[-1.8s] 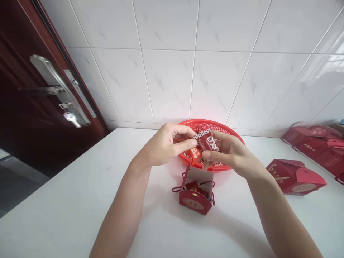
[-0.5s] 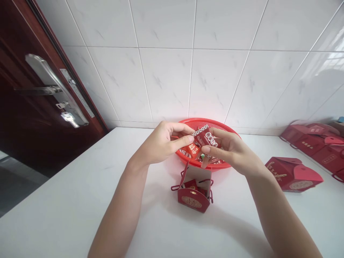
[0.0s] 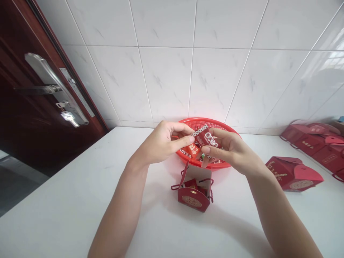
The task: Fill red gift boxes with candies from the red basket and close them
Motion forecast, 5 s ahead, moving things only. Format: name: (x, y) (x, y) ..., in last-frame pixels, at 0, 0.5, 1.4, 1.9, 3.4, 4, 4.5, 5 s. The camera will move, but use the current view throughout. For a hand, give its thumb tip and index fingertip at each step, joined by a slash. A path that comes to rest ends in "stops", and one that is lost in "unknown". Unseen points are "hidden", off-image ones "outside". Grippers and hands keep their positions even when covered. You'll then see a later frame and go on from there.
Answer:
dark red candy packet with white pattern: (206, 137) (207, 137) (206, 139) (206, 138) (208, 134) (217, 132) (212, 141) (208, 144)
small orange-red wrapped candy: (193, 149) (194, 149) (193, 149) (194, 150) (197, 145) (201, 141) (198, 184) hidden
left hand: (197, 138)/(200, 143) (197, 138)/(199, 143) (197, 138)/(199, 144) (198, 140)/(202, 145) (203, 136)/(206, 137) (201, 139)/(201, 134) (194, 177)/(199, 187) (204, 142)/(203, 146)
right hand: (200, 151)/(200, 147) (200, 149)/(202, 147) (199, 153)/(202, 150) (198, 153)/(202, 149) (199, 148)/(204, 144) (208, 145)/(206, 138) (206, 153)/(219, 156) (201, 156)/(200, 155)

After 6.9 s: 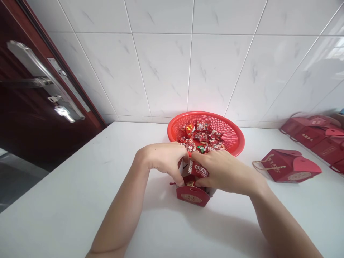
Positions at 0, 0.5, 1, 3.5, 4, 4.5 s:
red gift box with red cord handles: hidden (194, 187) (200, 195) (203, 185) (203, 188) (202, 191)
dark red candy packet with white pattern: (198, 169) (197, 173) (201, 196) stops
right hand: (197, 178)/(198, 171) (207, 180)/(190, 172) (219, 193)/(208, 195) (224, 186)/(223, 193) unknown

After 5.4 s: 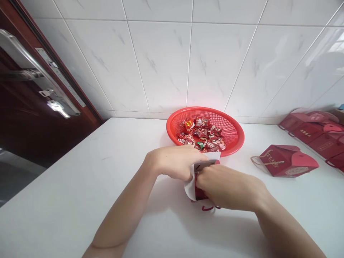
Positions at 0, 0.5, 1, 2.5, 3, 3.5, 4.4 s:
red gift box with red cord handles: (200, 185) (202, 182) (187, 178) (192, 183) (191, 184) (185, 184) (222, 193)
right hand: (216, 194)/(218, 200) (217, 181)/(216, 188) (201, 186)/(198, 178) (213, 181)/(213, 187) (209, 183)/(211, 187) (204, 177)/(195, 167) (226, 198)/(225, 170)

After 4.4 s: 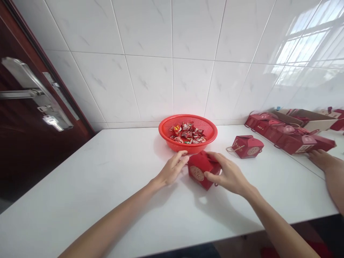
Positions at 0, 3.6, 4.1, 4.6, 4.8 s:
red gift box with red cord handles: hidden hidden hidden (72, 193) (145, 167)
right hand: (206, 171)/(205, 155) (206, 161)/(204, 157) stops

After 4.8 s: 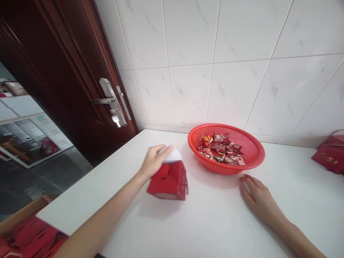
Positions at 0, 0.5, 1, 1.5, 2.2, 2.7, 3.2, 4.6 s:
red gift box with red cord handles: (168, 178) (204, 187) (204, 188) (199, 185) (195, 184) (196, 185) (199, 194) (196, 191)
left hand: (176, 146)/(164, 158) (207, 164)/(203, 163) (190, 172)/(195, 176) (195, 177)/(200, 169) (192, 171)/(196, 167) (202, 190)/(198, 168) (200, 199)/(206, 169) (184, 171)/(193, 174)
right hand: (242, 186)/(239, 180) (243, 185)/(239, 179) (241, 185)/(235, 182) (211, 186)/(205, 178) (206, 200)/(200, 212) (203, 207)/(199, 210) (206, 194)/(191, 182) (216, 195)/(203, 175)

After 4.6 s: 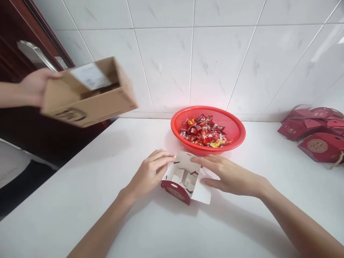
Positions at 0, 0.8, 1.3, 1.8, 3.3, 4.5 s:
red gift box with red cord handles: (183, 180) (188, 191) (199, 190) (200, 189) (189, 172) (184, 176)
left hand: (168, 162)/(178, 163) (192, 213)/(189, 161) (198, 201)/(197, 169) (198, 197)/(199, 165) (178, 172)/(179, 152) (169, 144)/(172, 147)
right hand: (202, 179)/(189, 162) (208, 184)/(187, 163) (209, 207)/(200, 204) (199, 194)/(194, 193) (214, 141)/(209, 137) (200, 117)/(198, 127)

